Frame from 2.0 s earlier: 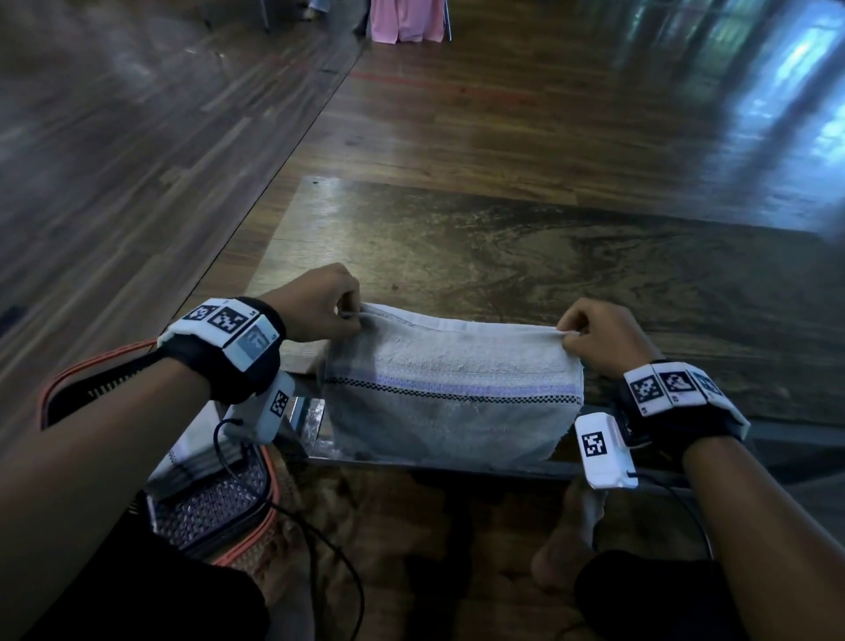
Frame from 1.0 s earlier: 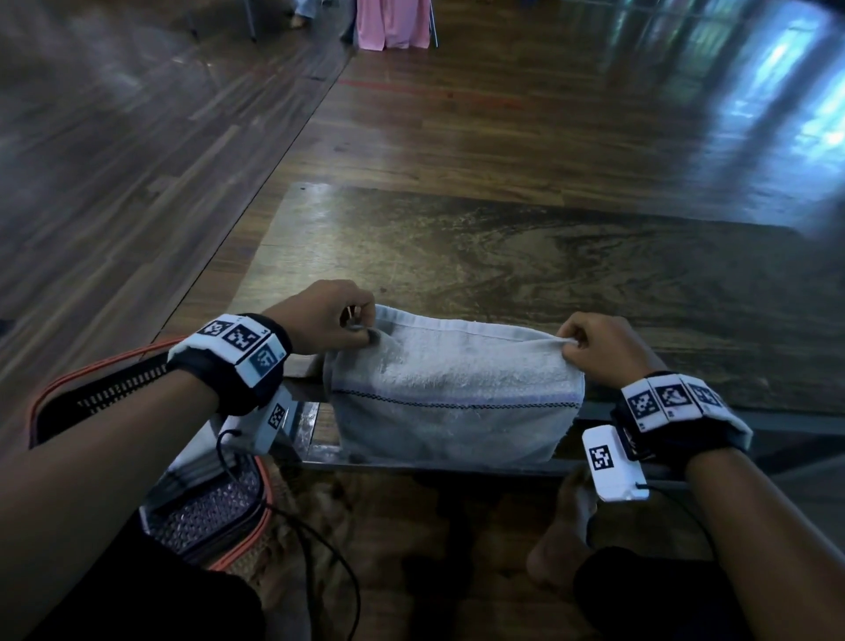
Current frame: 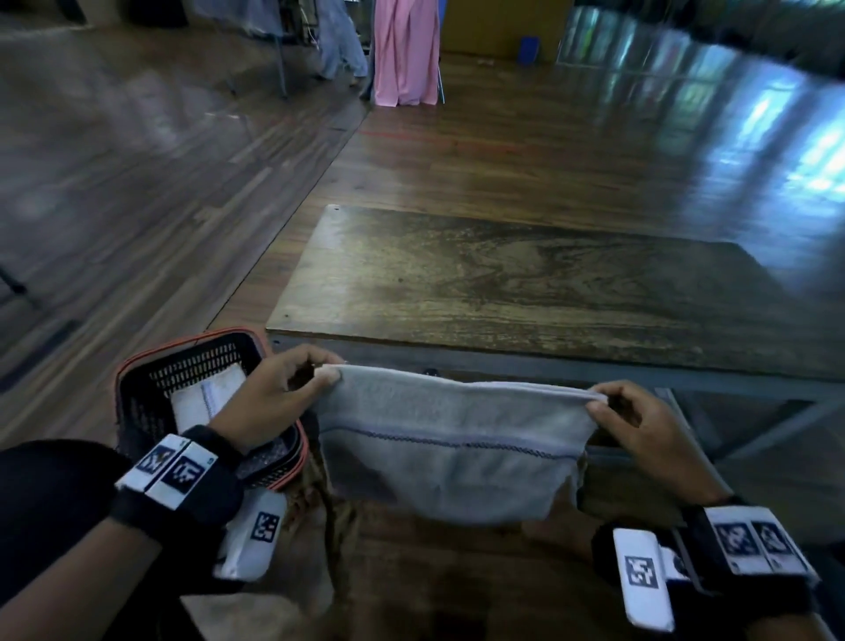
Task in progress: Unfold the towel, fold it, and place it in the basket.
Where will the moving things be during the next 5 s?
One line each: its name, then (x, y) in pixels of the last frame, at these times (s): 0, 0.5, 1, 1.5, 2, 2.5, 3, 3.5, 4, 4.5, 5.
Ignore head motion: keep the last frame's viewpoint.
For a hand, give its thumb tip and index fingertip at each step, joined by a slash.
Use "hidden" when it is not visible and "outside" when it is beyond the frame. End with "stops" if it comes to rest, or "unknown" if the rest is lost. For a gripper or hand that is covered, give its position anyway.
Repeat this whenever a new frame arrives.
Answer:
white towel with checkered and purple stripe: (449, 443) (455, 453) (445, 427) (459, 287) (463, 227) (445, 315) (443, 329) (448, 323) (446, 329) (446, 329) (457, 235)
left hand: (335, 372)/(344, 370) (334, 389)/(340, 383) (328, 355)/(330, 349) (337, 179)/(335, 182) (347, 188)/(343, 188) (359, 284)/(355, 284) (357, 316)/(357, 311) (362, 271)/(362, 270) (367, 282)/(369, 283) (368, 278)/(370, 279) (364, 237)/(370, 228)
right hand: (587, 405)/(584, 397) (601, 427)/(588, 416) (595, 397)/(591, 392) (612, 222)/(609, 212) (582, 221)/(578, 213) (542, 306)/(539, 305) (529, 331)/(526, 318) (538, 294)/(534, 291) (524, 299)/(523, 297) (528, 301)/(525, 297) (552, 251)/(549, 237)

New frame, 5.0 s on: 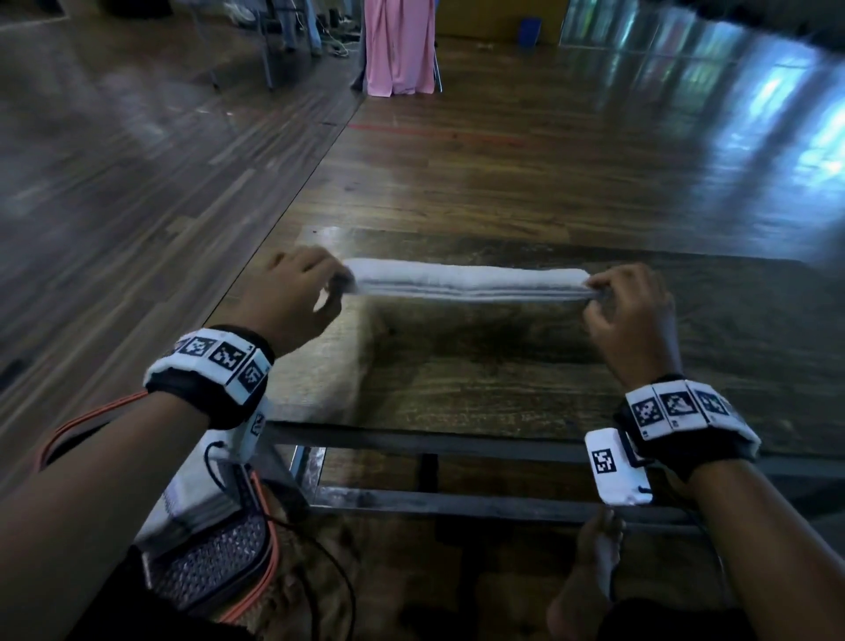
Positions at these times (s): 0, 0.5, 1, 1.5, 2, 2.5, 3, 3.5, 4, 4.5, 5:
white towel with checkered and purple stripe: (465, 280) (442, 364) (442, 360) (442, 361) (443, 365) (444, 363) (442, 366) (441, 366) (416, 358) (453, 376) (450, 365)
left hand: (336, 290)/(345, 277) (329, 410)/(323, 399) (397, 399)/(411, 387) (385, 402)/(393, 400) (357, 413)/(336, 404) (428, 346)/(428, 314) (399, 358)/(389, 322) (319, 376)/(311, 357) (335, 404)/(307, 421) (324, 381)/(313, 411) (339, 402)/(318, 417)
right hand: (595, 303)/(591, 284) (567, 414)/(556, 400) (476, 402)/(469, 383) (479, 402)/(477, 398) (542, 417)/(539, 409) (457, 337)/(455, 314) (493, 371)/(501, 338) (542, 368)/(549, 331) (378, 295)/(366, 285) (335, 325)/(342, 316) (331, 303)/(332, 303)

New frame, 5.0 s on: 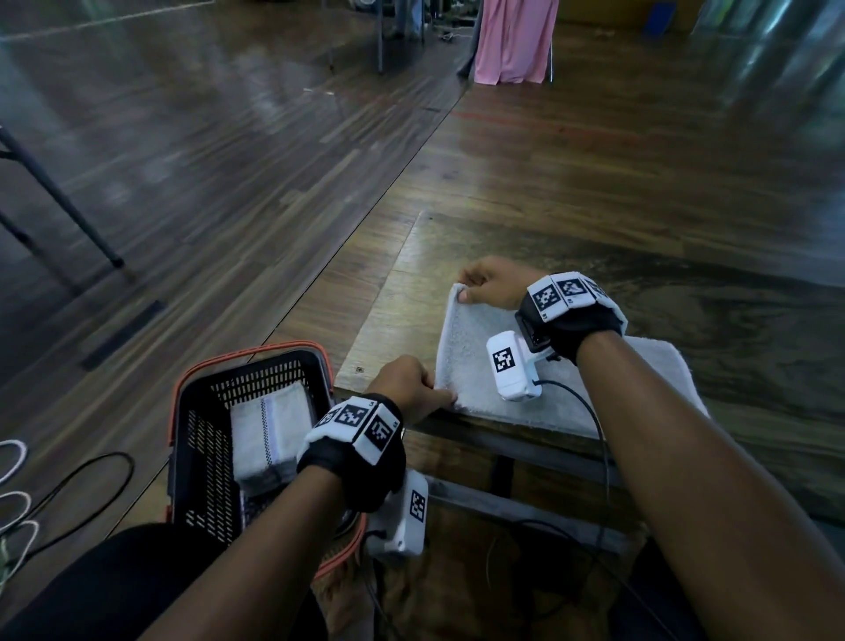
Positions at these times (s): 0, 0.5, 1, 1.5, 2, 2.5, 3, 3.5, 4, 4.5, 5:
white towel with checkered and purple stripe: (565, 377) (501, 350) (538, 345) (548, 360) (551, 362) (559, 375) (573, 412) (567, 414) (560, 406) stops
left hand: (455, 394)/(433, 406) (437, 328)/(426, 315) (578, 410)/(582, 388) (600, 433)/(600, 420) (602, 444)/(602, 427) (534, 354)/(550, 328) (540, 388)/(511, 392) (534, 349)/(534, 343) (521, 334)/(521, 328) (557, 379)/(543, 337) (515, 340)/(490, 354)
right hand: (458, 295)/(457, 295) (517, 248)/(510, 249) (587, 304)/(587, 307) (602, 332)/(609, 329) (599, 345)/(621, 342) (569, 456)/(571, 408) (631, 399)/(622, 394) (619, 365)/(619, 360) (612, 360)/(605, 358) (586, 380)/(605, 352) (653, 373)/(656, 394)

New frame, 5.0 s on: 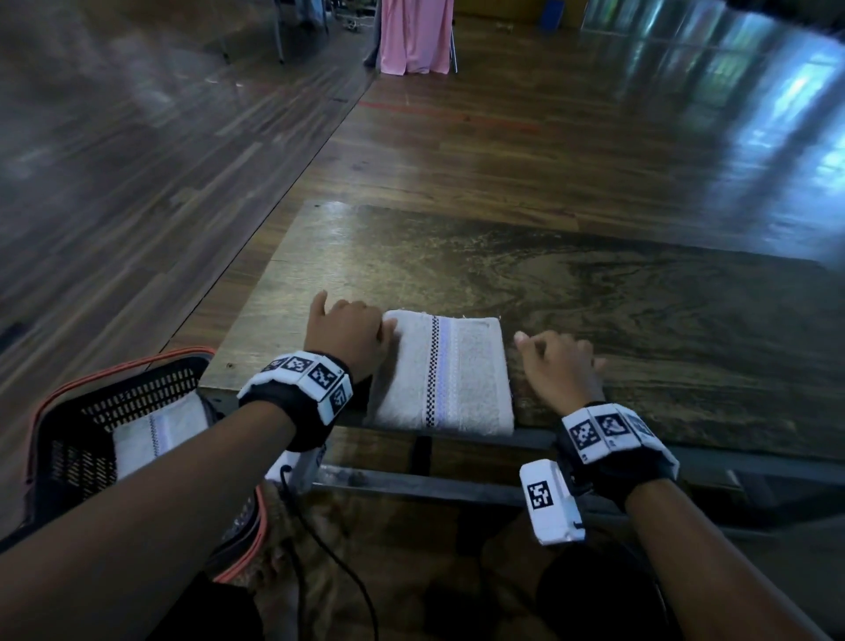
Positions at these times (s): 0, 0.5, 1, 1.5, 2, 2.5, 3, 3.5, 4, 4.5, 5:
white towel with checkered and purple stripe: (441, 373) (442, 374) (453, 371) (475, 477) (534, 483) (554, 297) outside (28, 554) (148, 458) (160, 435) (157, 439)
left hand: (391, 317)/(372, 334) (413, 356)/(387, 364) (410, 356)/(412, 356) (416, 466)/(416, 460) (427, 447)/(442, 438) (349, 218)/(364, 224) outside outside (93, 478)/(100, 484) (122, 451)/(114, 447) (122, 455)/(111, 450)
right hand: (518, 334)/(527, 354) (476, 363)/(511, 386) (503, 371)/(524, 350) (540, 479)/(529, 454) (670, 479)/(638, 455) (778, 223)/(713, 208) (163, 289)/(125, 293) (126, 491)/(110, 491) (187, 435)/(185, 444) (194, 410)/(193, 416) (191, 422)/(202, 398)

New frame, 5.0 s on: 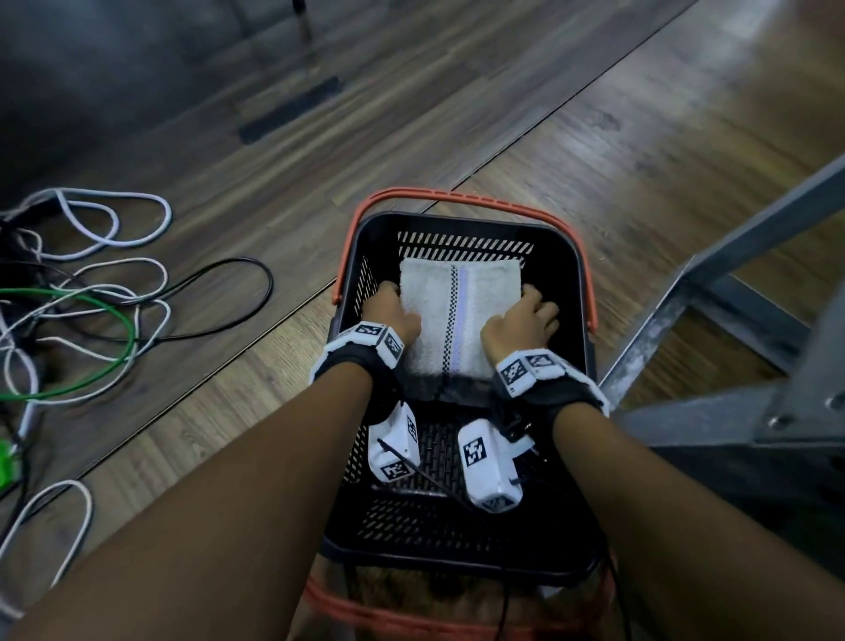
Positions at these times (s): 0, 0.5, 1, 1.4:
left hand: (412, 312)/(399, 294) (440, 307)/(426, 268) (442, 312)/(426, 273) (437, 361)/(421, 352)
right hand: (506, 324)/(523, 294) (471, 315)/(506, 275) (464, 322)/(502, 280) (471, 359)/(491, 343)

